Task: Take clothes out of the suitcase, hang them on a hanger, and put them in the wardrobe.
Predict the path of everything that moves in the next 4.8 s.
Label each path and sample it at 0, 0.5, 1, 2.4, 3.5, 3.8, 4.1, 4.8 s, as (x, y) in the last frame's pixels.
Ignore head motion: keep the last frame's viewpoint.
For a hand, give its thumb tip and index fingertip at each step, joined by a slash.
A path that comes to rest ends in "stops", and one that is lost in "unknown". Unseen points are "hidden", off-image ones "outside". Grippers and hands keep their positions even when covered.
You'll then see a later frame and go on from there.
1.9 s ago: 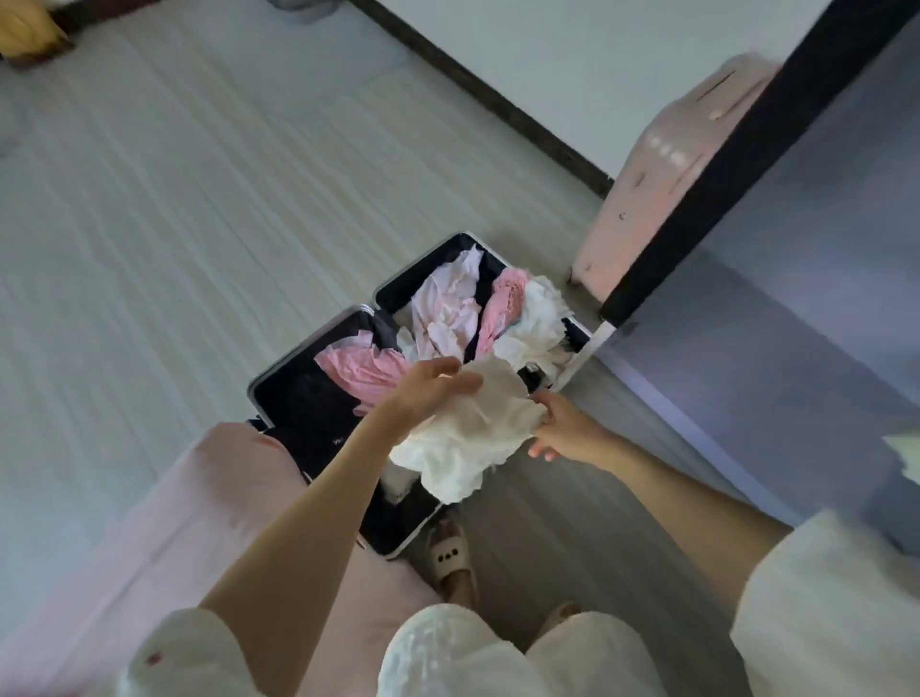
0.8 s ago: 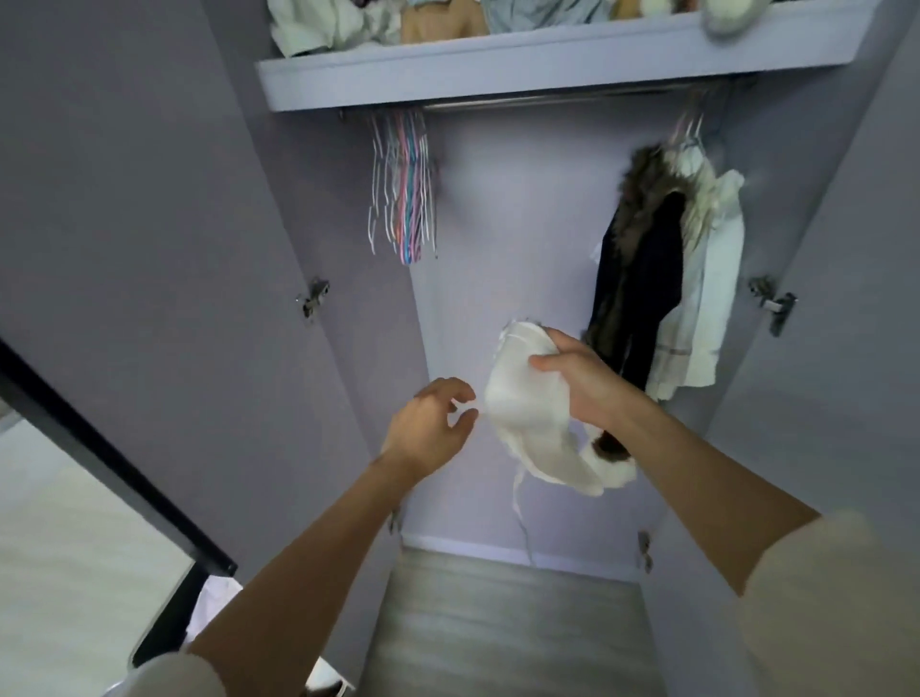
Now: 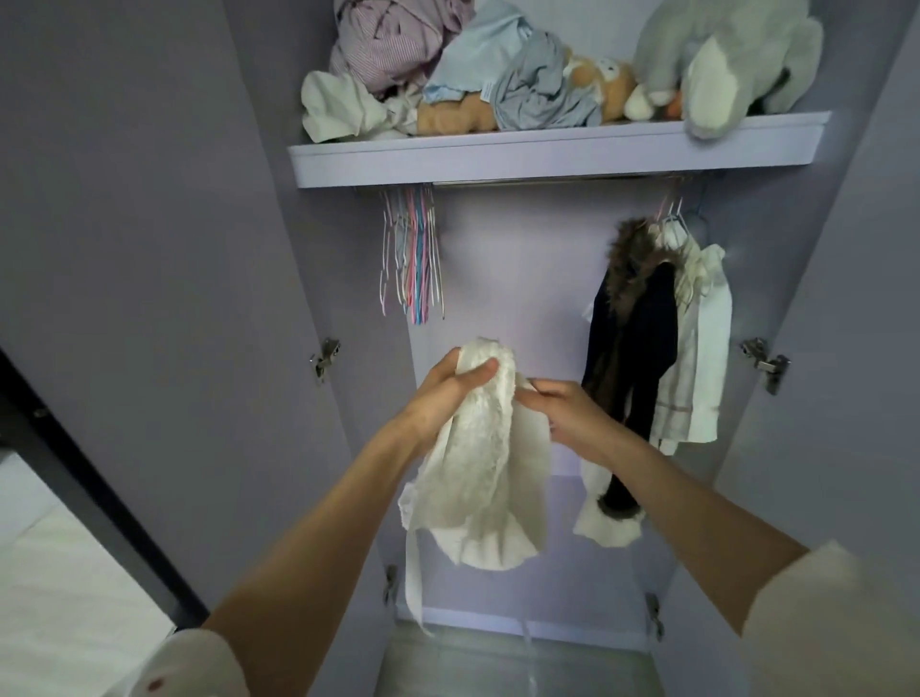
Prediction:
white lace top with straps: (482, 460) (495, 481) (464, 412) (444, 368) (442, 389) (459, 392) (479, 380) (499, 383)
pale pink wire hanger with small hooks: hidden hidden hidden hidden (481, 241) (531, 257) (541, 254) (547, 269)
left hand: (497, 359)/(500, 358) (375, 336)/(399, 345) (452, 380)/(465, 398) (422, 325)/(424, 346) (435, 346)/(427, 358) (450, 329)/(455, 336) (471, 330)/(471, 344) (505, 318)/(510, 318)
right hand: (509, 389)/(496, 391) (486, 415)/(483, 432) (489, 333)/(469, 345) (455, 317)/(461, 332) (506, 288)/(499, 283) (538, 316)/(530, 307) (572, 306)/(567, 303) (580, 338)/(571, 344)

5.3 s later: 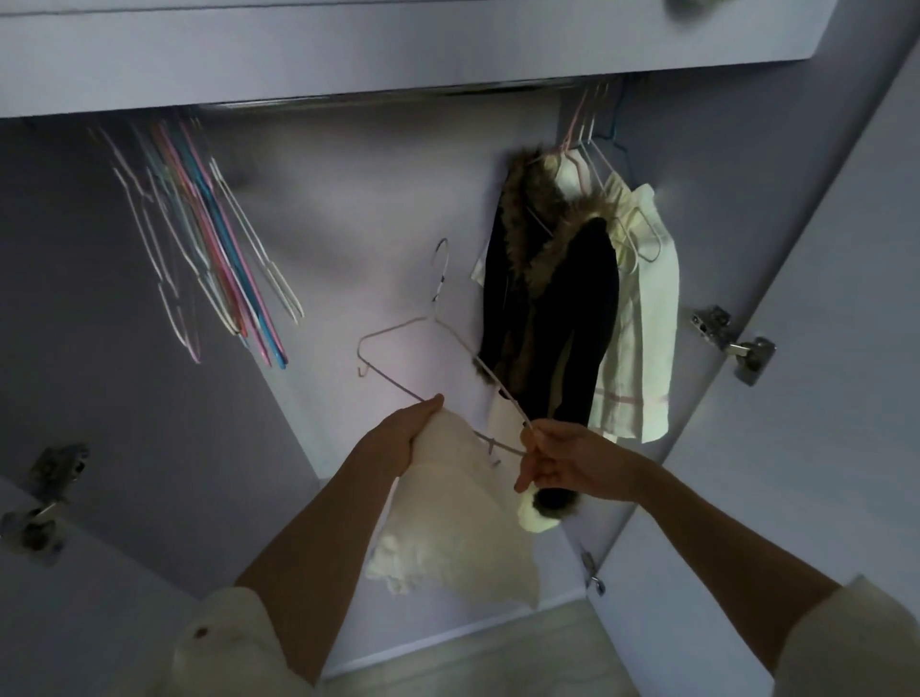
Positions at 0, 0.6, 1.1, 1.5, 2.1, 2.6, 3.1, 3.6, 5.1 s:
white lace top with straps: (453, 510) (402, 532) (365, 533) (386, 496) (418, 504) (412, 529) (409, 528) (378, 492) (444, 514)
pale pink wire hanger with small hooks: (438, 371) (453, 376) (476, 425) (443, 431) (468, 437) (448, 442) (454, 425) (451, 446) (442, 437)
left hand: (447, 396)/(439, 418) (426, 406)/(433, 417) (378, 424)/(386, 419) (367, 392)/(374, 385) (391, 391)/(396, 387) (406, 419)/(387, 395) (392, 429)/(387, 452) (367, 382)/(366, 398) (416, 469)/(427, 442)
right hand: (526, 432)/(530, 448) (479, 379)/(477, 390) (509, 364)/(491, 380) (471, 385)/(464, 400) (457, 395)/(453, 419) (464, 370)/(457, 396) (488, 358)/(478, 382) (453, 380)/(448, 406) (446, 364)/(441, 389)

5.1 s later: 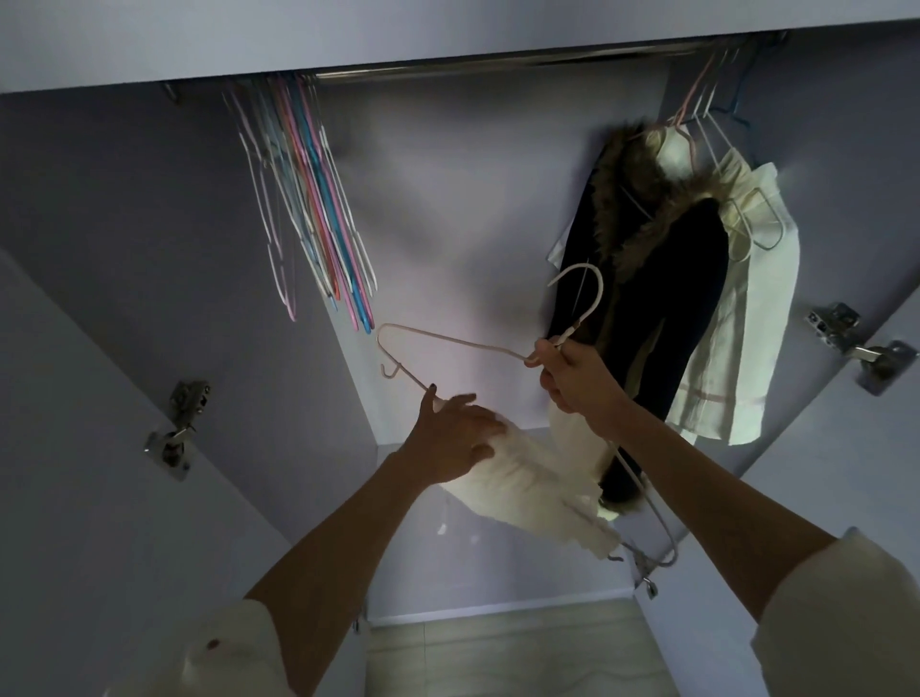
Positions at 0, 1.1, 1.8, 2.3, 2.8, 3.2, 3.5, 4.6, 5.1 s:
white lace top with straps: (520, 486) (551, 452) (575, 358) (605, 266) (619, 258) stops
pale pink wire hanger with small hooks: (529, 410) (545, 372) (569, 282) (622, 181) (643, 180) stops
left hand: (492, 440)/(503, 416) (485, 319)/(494, 316) (526, 247)/(527, 196) (584, 136)/(624, 3) (565, 148)/(605, 16) (559, 180)/(593, 59) (552, 303)/(560, 219) outside outside
right hand: (535, 339)/(529, 363) (614, 383)/(616, 402) (660, 316)/(634, 314) (703, 224)/(677, 216) (721, 205)/(715, 208) (710, 235)/(708, 231) (655, 314)/(649, 282) outside outside

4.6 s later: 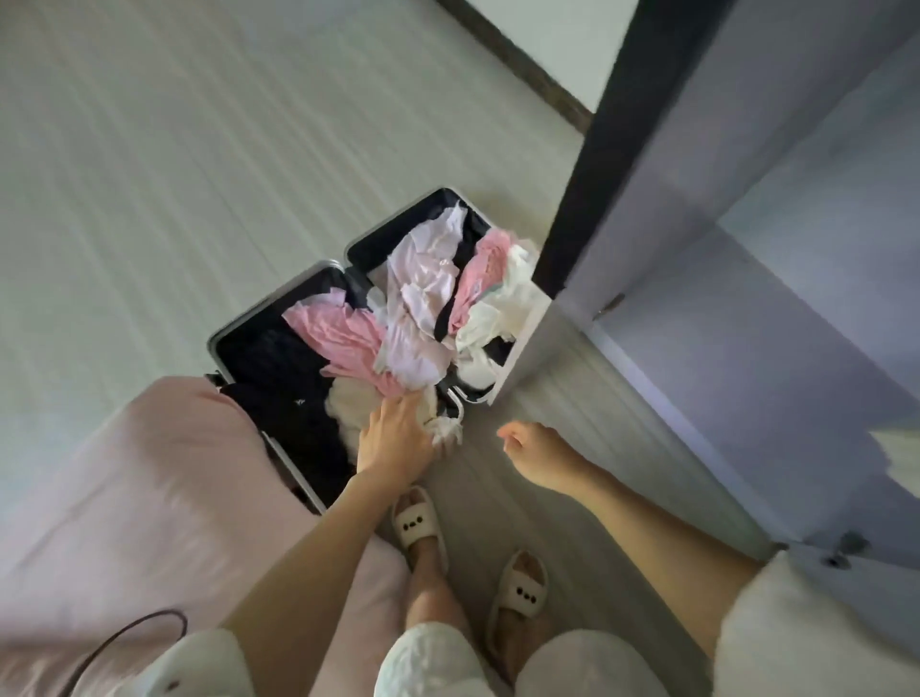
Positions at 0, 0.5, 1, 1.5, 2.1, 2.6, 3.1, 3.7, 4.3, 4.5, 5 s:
pink checked pleated skirt: (342, 338) (342, 338) (344, 339) (341, 337) (339, 357) (631, 531) outside outside outside outside outside
left hand: (417, 427)/(415, 390) (351, 398)/(351, 381) (399, 383)/(396, 388) (352, 349)/(353, 355) (337, 286)/(347, 305) (609, 502)/(598, 421) outside outside outside outside outside
right hand: (510, 432)/(498, 430) (417, 390)/(417, 385) (441, 391)/(449, 377) (420, 377)/(425, 377) (352, 327)/(346, 341) (718, 412)/(721, 438) outside outside outside outside outside

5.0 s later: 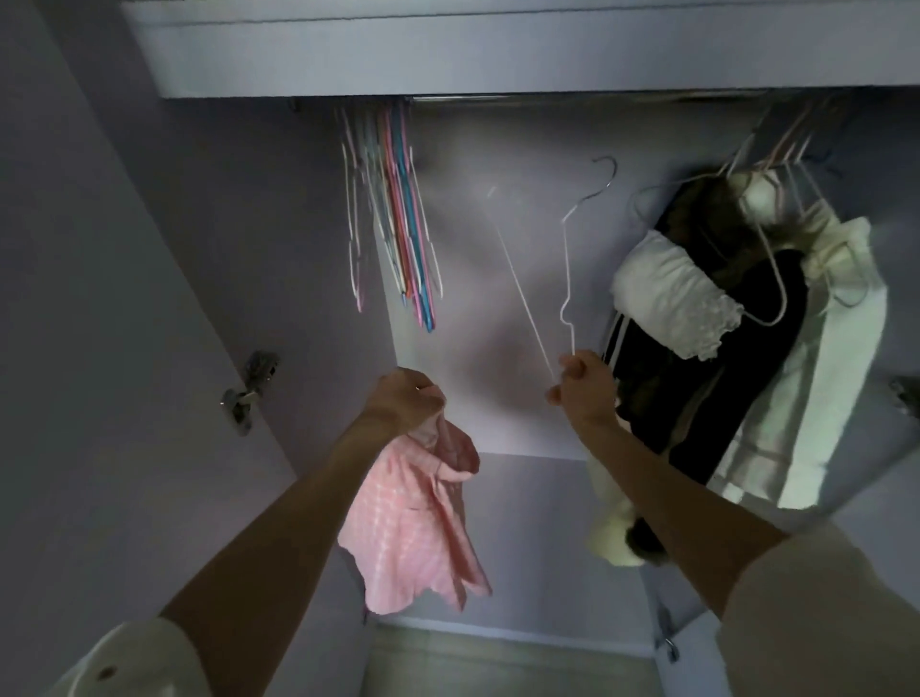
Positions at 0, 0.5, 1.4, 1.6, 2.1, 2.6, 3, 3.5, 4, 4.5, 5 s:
pink checked pleated skirt: (411, 517) (483, 544) (444, 558) (425, 553) (443, 447) (470, 467) (485, 465) (496, 459) (494, 470) (510, 461) (512, 487)
white notched wire hanger: (543, 273) (552, 328) (550, 336) (520, 340) (471, 396) (533, 408) (532, 413) (536, 416) (533, 410) (545, 409) (526, 414)
left hand: (435, 393)/(439, 391) (539, 400)/(530, 397) (486, 434)/(496, 427) (424, 427)/(448, 410) (387, 350)/(397, 330) (351, 370)/(355, 364) (325, 360)/(332, 353) (324, 375)/(330, 379) (393, 399)/(369, 406) (363, 399)/(358, 391) (450, 389)/(429, 367)
right hand: (575, 381)/(561, 371) (596, 501)/(589, 513) (584, 362)/(594, 375) (564, 360)/(572, 373) (524, 395)/(522, 405) (579, 372)/(564, 393) (576, 381)/(570, 389) (568, 381)/(565, 386) (590, 373)/(581, 384) (575, 410)/(569, 416) (538, 371)/(544, 391)

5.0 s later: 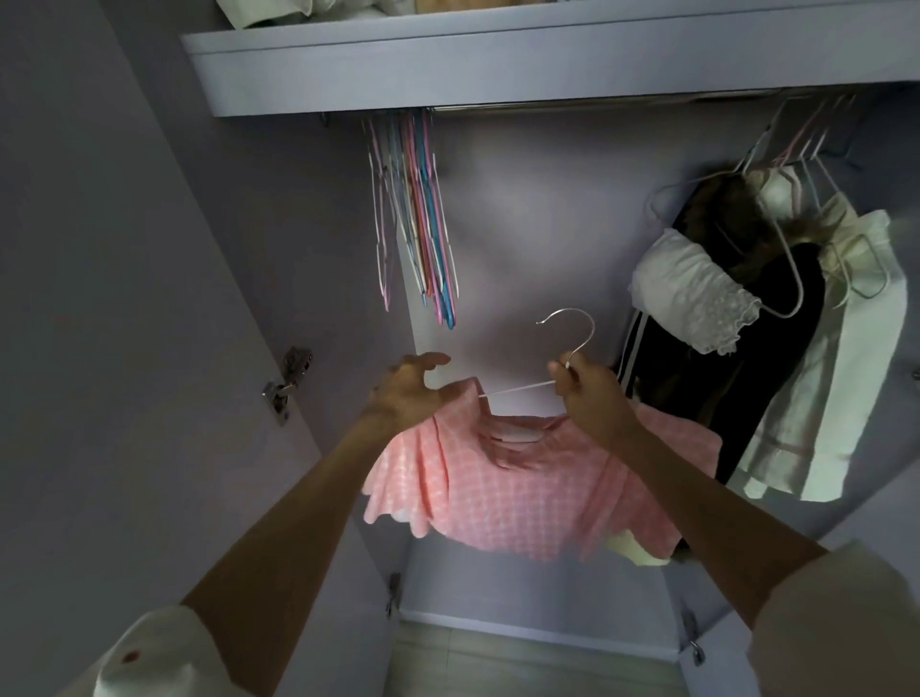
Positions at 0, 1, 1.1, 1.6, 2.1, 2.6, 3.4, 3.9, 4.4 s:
pink checked pleated skirt: (532, 481) (521, 460) (531, 468) (641, 420) (664, 315) (698, 310) (673, 304) (673, 304) hidden
white notched wire hanger: (546, 400) (517, 376) (529, 385) (635, 300) (727, 166) (768, 188) (779, 199) hidden hidden
left hand: (473, 380)/(453, 361) (430, 373)/(435, 376) (452, 379)/(456, 373) (552, 304)/(548, 267) (649, 162)/(680, 63) (618, 170)/(671, 58) (571, 404)/(569, 339) outside outside
right hand: (557, 363)/(563, 382) (658, 412)/(658, 415) (675, 416)/(674, 422) (725, 342)/(725, 363) (795, 227)/(794, 238) (816, 260)/(808, 260) (675, 440)/(663, 414) outside outside

